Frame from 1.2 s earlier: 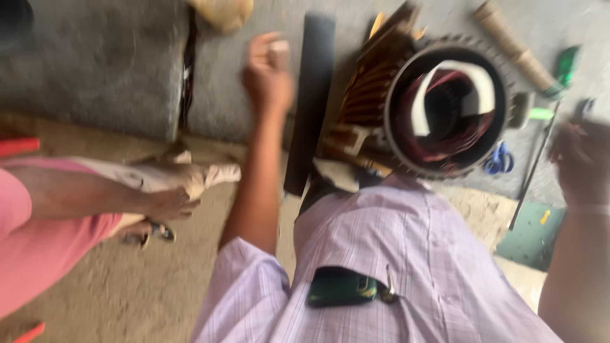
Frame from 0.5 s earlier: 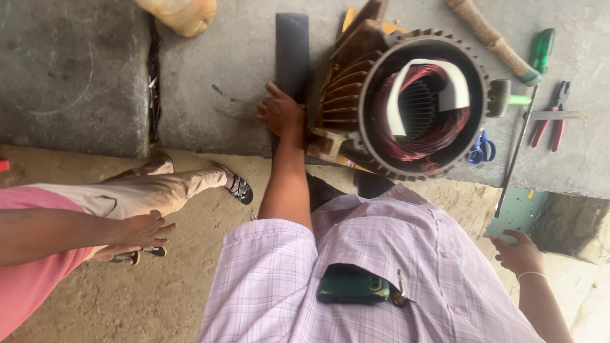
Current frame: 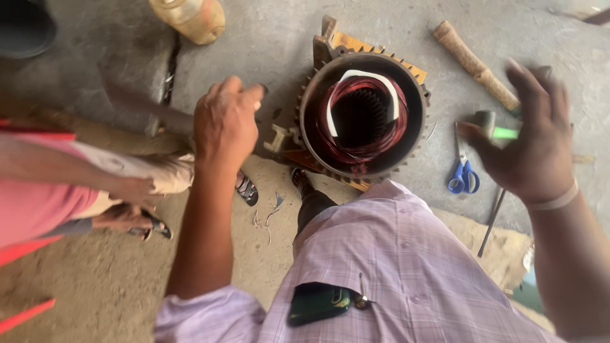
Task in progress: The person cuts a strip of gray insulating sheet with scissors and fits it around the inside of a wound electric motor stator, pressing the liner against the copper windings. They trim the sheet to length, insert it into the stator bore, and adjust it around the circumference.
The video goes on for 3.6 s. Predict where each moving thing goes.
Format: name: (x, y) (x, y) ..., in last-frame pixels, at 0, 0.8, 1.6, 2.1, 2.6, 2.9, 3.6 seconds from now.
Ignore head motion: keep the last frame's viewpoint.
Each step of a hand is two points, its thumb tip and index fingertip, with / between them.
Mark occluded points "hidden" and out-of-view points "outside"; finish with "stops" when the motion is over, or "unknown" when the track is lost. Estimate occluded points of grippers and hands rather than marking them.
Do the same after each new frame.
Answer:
gray insulating sheet strip: (176, 119) (317, 155) (321, 182) (334, 178) (337, 175) (325, 176) (341, 167)
left hand: (251, 99)/(257, 95) (334, 55)/(335, 44) (370, 56)/(366, 59) (387, 45)/(371, 48) (376, 47)/(373, 54) (326, 73)/(325, 66) (314, 124)/(298, 114)
right hand: (467, 138)/(505, 93) (392, 69)/(398, 64) (392, 77)/(395, 77) (393, 66)/(399, 61) (391, 73)/(394, 65) (359, 63)/(352, 56) (326, 77)/(314, 78)

